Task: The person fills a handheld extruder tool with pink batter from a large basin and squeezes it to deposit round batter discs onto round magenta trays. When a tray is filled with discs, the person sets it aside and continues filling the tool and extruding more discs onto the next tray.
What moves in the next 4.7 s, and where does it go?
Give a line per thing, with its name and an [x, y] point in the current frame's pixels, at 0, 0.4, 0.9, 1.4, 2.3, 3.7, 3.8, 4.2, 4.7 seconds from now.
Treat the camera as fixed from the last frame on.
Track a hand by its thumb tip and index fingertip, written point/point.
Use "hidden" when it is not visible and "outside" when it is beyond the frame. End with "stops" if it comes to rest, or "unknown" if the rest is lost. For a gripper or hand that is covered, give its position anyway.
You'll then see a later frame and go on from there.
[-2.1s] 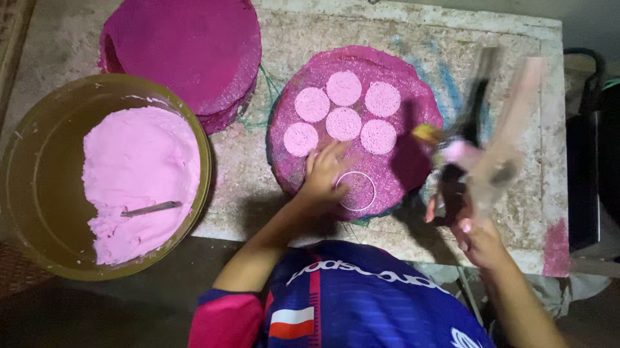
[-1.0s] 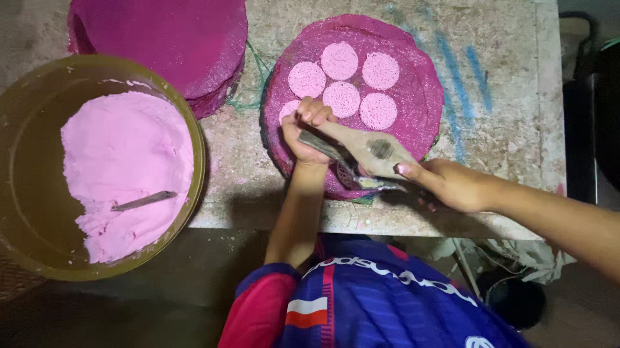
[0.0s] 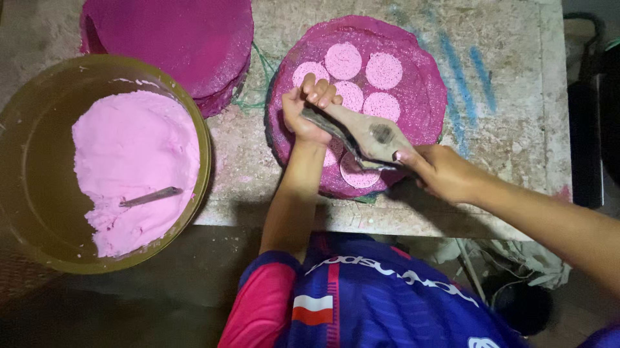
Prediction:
wooden lever extruder with brass nozzle: [373, 141] [371, 140] [466, 147] [513, 165] [399, 129] [417, 102] [370, 150] [284, 306] [125, 249]
white ring mold: [360, 171] [360, 171] [365, 167] [399, 150] stops
left hand: [299, 91]/[309, 97] [293, 85]/[307, 83] [365, 191]/[352, 138] [391, 166]/[385, 143] [315, 75]/[338, 91] [378, 112]/[393, 108] [395, 173]/[404, 154] [275, 284]/[292, 266] [94, 286]/[124, 258]
right hand: [404, 153]/[410, 172] [401, 158]/[396, 158] [500, 190]/[450, 181] [533, 212]/[481, 193] [429, 137]/[433, 158] [447, 140]/[461, 117] [431, 180]/[451, 133] [333, 301]/[343, 248] [178, 154]/[160, 156]

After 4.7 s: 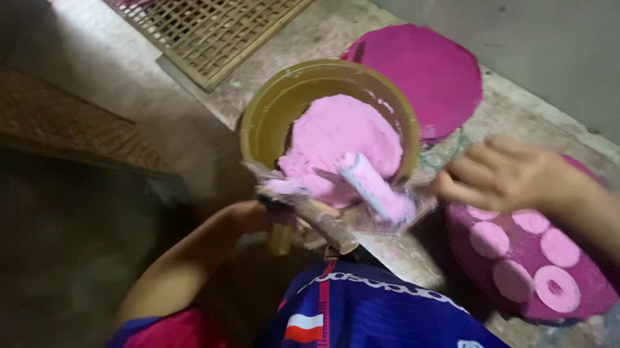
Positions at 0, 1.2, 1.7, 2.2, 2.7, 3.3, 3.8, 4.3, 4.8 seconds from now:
wooden lever extruder with brass nozzle: [325, 205] [307, 161] [309, 146] [290, 126] [288, 113] [468, 191] [584, 280] outside outside
thin batter spatula: [327, 176] [326, 163] [318, 149] [297, 120] [313, 140] [349, 155] stops
left hand: [292, 215]/[314, 210] [313, 172]/[315, 156] [319, 164]/[319, 134] [294, 129]/[286, 111] [294, 122]/[275, 98] [418, 225]/[440, 202] [560, 306]/[562, 288] outside [568, 196]/[576, 201]
right hand: [449, 177]/[444, 171] [364, 181]/[348, 161] [351, 159]/[344, 146] [340, 157]/[323, 129] [342, 164]/[329, 140] [552, 175]/[523, 123] [619, 326]/outside outside outside

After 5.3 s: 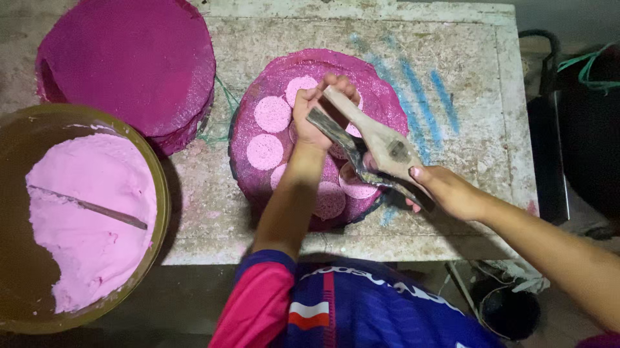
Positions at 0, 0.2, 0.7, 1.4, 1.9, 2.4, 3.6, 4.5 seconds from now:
wooden lever extruder with brass nozzle: [386, 157] [394, 163] [476, 182] [443, 203] [456, 202] [456, 202] [456, 202] [496, 168]
white ring mold: [358, 180] [358, 180] [359, 179] [237, 221] [230, 225] [230, 225] hidden [241, 209]
round magenta mesh tray: [319, 133] [319, 133] [319, 133] [319, 133] [321, 141] [322, 140] [461, 70] [461, 70]
left hand: [315, 92]/[335, 89] [325, 131]/[346, 141] [350, 197]/[351, 149] [251, 239]/[225, 192] [242, 165]/[236, 142] [246, 134]/[238, 129] [369, 68]/[371, 45] [221, 204]/[219, 202]
right hand: [415, 170]/[408, 198] [428, 179]/[412, 198] [470, 224]/[452, 200] [428, 232]/[474, 226] [383, 129]/[390, 113] [376, 117]/[386, 114] [484, 129]/[504, 110] [468, 220]/[470, 198]

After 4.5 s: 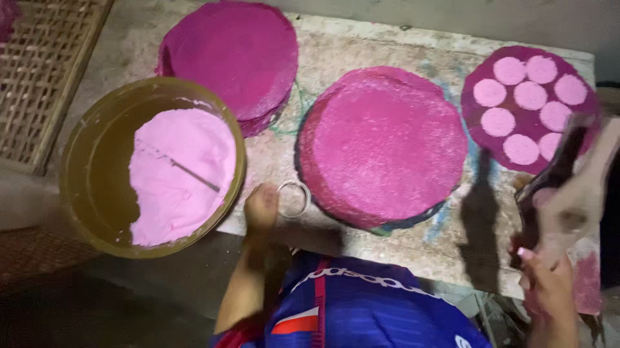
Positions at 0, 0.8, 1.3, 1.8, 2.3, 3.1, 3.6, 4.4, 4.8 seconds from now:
wooden lever extruder with brass nozzle: [560, 201] [508, 177] [488, 171] [430, 144] [411, 159] [339, 155] [350, 145] [354, 148] [381, 128]
white ring mold: [292, 198] [366, 160] [349, 162] [348, 162] [346, 173] stops
left hand: [276, 190]/[274, 188] [354, 150]/[345, 139] [326, 146]/[311, 119] [351, 181]/[345, 137] [342, 151]/[344, 145] [278, 122]/[286, 126] [290, 108]/[299, 114] [290, 110]/[300, 116] [341, 173]/[325, 132]
right hand: [520, 251]/[523, 233] [482, 231]/[482, 198] [468, 224]/[463, 192] [438, 201]/[426, 175] [430, 204]/[414, 203] [367, 167]/[391, 196] [375, 160]/[391, 164] [377, 160]/[391, 168] [412, 161]/[398, 167]

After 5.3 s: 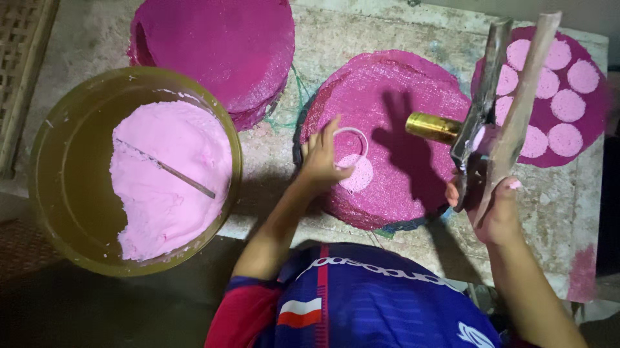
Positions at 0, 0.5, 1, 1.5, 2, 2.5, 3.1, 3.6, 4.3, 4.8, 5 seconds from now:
wooden lever extruder with brass nozzle: [487, 138] [391, 133] [338, 121] [346, 108] [358, 109] [370, 94] [319, 274] [193, 271] [109, 208] [105, 212] [90, 218]
thin batter spatula: [178, 175] [178, 175] [178, 175] [178, 175] [178, 175] [178, 175] [178, 175] [178, 175] [178, 175] [178, 175] [191, 162]
left hand: [352, 171]/[336, 117] [316, 102]/[334, 82] [248, 86]/[275, 96] [256, 70]/[283, 83] [277, 77]/[297, 85] [322, 88]/[341, 98] [303, 249]/[345, 245] [151, 285]/[181, 267] [156, 219]/[154, 206] [131, 223]/[124, 217] [115, 215]/[109, 211]
right hand: [518, 184]/[461, 163] [427, 150]/[414, 175] [362, 125]/[377, 141] [368, 115]/[386, 121] [383, 112]/[399, 122] [397, 107]/[406, 115] [355, 278]/[353, 221] [271, 270]/[279, 247] [127, 227]/[81, 191] [200, 144]/[179, 138] [209, 157]/[215, 149]

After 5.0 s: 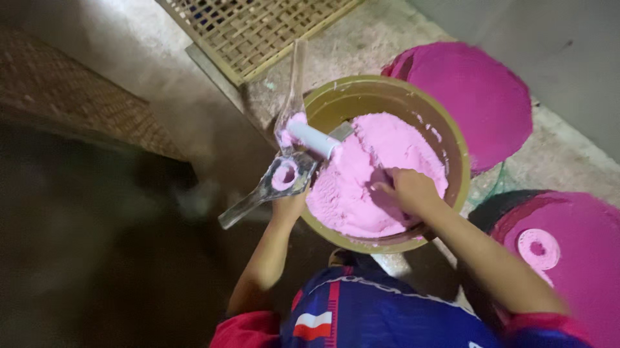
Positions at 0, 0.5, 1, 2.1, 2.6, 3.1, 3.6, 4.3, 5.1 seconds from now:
wooden lever extruder with brass nozzle: [293, 162] [293, 165] [296, 157] [349, 178] [352, 172] [347, 173] [335, 151] [308, 117] [506, 318]
thin batter spatula: [382, 174] [363, 161] [386, 214] hidden [389, 178] [373, 180] [359, 126] [347, 173] [436, 231]
left hand: [309, 174]/[308, 168] [312, 172]/[307, 162] [314, 169]/[305, 154] [350, 180]/[354, 148] [359, 186]/[357, 164] [353, 176]/[354, 150] [342, 152]/[333, 135] [318, 134]/[296, 98] [463, 306]/[474, 284]
right hand: [391, 178]/[398, 175] [375, 173]/[365, 161] [391, 227]/[376, 218] [392, 199]/[390, 185] [415, 194]/[411, 182] [409, 197]/[408, 183] [396, 179]/[386, 151] [370, 201]/[362, 184] outside

